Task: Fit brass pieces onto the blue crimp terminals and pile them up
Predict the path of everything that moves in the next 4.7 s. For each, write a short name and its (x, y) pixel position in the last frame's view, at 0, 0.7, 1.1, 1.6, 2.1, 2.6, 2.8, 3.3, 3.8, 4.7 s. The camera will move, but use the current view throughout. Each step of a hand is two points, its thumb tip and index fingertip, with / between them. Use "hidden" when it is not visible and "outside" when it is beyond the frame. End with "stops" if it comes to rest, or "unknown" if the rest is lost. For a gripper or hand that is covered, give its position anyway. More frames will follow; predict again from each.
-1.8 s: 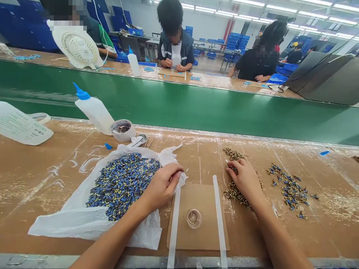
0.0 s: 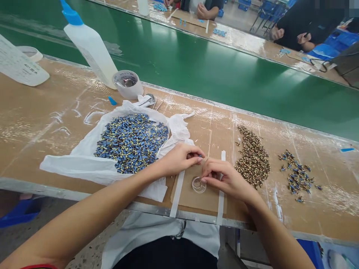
thin wooden glue stick: (200, 180) (213, 164) (213, 157) (210, 157) (209, 157) (210, 158) (210, 157) (200, 182) stops
left hand: (202, 160)/(206, 160) (203, 162)/(209, 161) (204, 162)/(209, 161) (204, 162)/(209, 162) (203, 162)/(209, 162) (203, 163)/(210, 162) (203, 162)/(209, 162) (201, 159)/(207, 160) (201, 159)/(203, 160) (202, 158)/(201, 166)
right hand: (203, 179)/(205, 182) (220, 162)/(221, 162) (221, 156)/(222, 157) (216, 158)/(216, 159) (215, 160)/(215, 161) (215, 160)/(214, 162) (219, 159)/(218, 160) (204, 184)/(197, 177) (239, 143)/(235, 142) (210, 156)/(208, 155)

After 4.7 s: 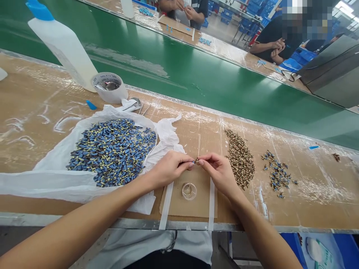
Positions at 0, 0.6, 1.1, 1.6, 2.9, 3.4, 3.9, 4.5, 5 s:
left hand: (192, 164)/(192, 172) (193, 165)/(188, 174) (193, 170)/(189, 176) (192, 170)/(188, 177) (193, 167)/(188, 175) (193, 170)/(187, 178) (194, 169)/(190, 176) (195, 167)/(189, 176) (194, 169)/(187, 178)
right hand: (200, 162)/(198, 161) (199, 163)/(198, 163) (197, 168)/(198, 171) (197, 167)/(199, 171) (200, 163)/(199, 173) (197, 166)/(200, 176) (198, 164)/(200, 175) (201, 163)/(201, 176) (196, 167)/(198, 177)

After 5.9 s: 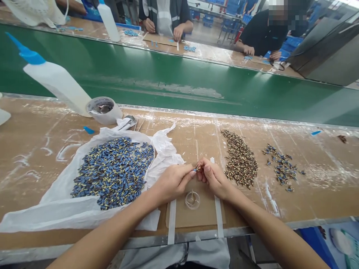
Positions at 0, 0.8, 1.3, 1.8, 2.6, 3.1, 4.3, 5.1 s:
thin wooden glue stick: (193, 198) (193, 198) (193, 198) (193, 198) (193, 198) (193, 198) (195, 196) (203, 168)
blue crimp terminal: hidden hidden hidden (150, 147) (184, 167) (189, 170) (193, 169) (195, 173)
right hand: (206, 164)/(199, 175) (258, 141)/(259, 144) (256, 139)/(255, 141) (245, 140)/(244, 144) (233, 145)/(232, 149) (209, 178)/(206, 180) (194, 195)/(198, 196) (210, 166)/(210, 166)

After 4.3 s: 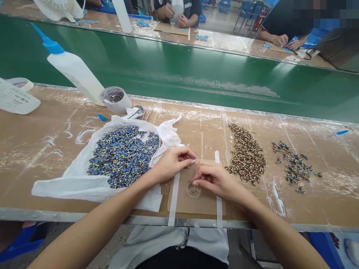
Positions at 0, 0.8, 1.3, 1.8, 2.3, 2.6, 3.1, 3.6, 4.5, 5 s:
thin wooden glue stick: (195, 185) (205, 159) (203, 160) (201, 162) (202, 161) (203, 163) (194, 188) stops
small brass piece: hidden hidden hidden hidden hidden hidden hidden hidden (219, 149) (201, 160)
left hand: (195, 162)/(196, 161) (198, 167)/(198, 167) (198, 167)/(199, 167) (198, 168)/(200, 168) (198, 168)/(198, 169) (197, 167)/(198, 167) (196, 166)/(197, 167) (197, 166)/(196, 165) (196, 163)/(198, 162) (197, 163)/(199, 166)
right hand: (194, 184)/(197, 185) (212, 158)/(212, 158) (210, 159)/(209, 159) (206, 162)/(207, 163) (207, 162)/(207, 163) (211, 161)/(211, 163) (198, 195)/(194, 193) (238, 149)/(236, 149) (221, 150)/(219, 150) (203, 161)/(201, 159)

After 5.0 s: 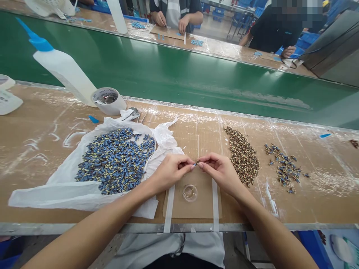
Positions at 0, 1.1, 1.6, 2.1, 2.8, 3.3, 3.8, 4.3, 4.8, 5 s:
left hand: (193, 167)/(195, 170) (191, 171)/(191, 175) (193, 170)/(191, 176) (192, 168)/(191, 172) (194, 170)/(187, 176) (196, 166)/(194, 171) (196, 167)/(191, 176) (193, 171)/(188, 179) (195, 169)/(193, 177) (196, 170)/(194, 177)
right hand: (200, 165)/(198, 163) (197, 171)/(200, 173) (196, 170)/(199, 171) (198, 165)/(198, 170) (196, 167)/(201, 176) stops

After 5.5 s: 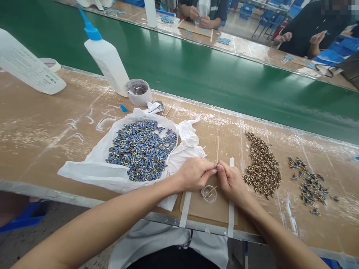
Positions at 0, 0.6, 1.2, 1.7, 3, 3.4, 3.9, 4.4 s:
blue crimp terminal: hidden hidden hidden hidden (205, 151) (208, 156) (212, 162) (214, 165)
left hand: (215, 172)/(209, 178) (214, 168)/(212, 172) (169, 124)/(166, 122) (168, 133)/(164, 134) (207, 155)/(206, 150) (209, 159)/(211, 156) (213, 163)/(213, 160) (215, 166)/(216, 166)
right hand: (216, 166)/(220, 178) (220, 165)/(219, 167) (284, 146)/(281, 152) (293, 151)/(290, 154) (246, 152)/(242, 156) (225, 178)/(221, 180) (218, 192)/(214, 187) (216, 195)/(212, 193)

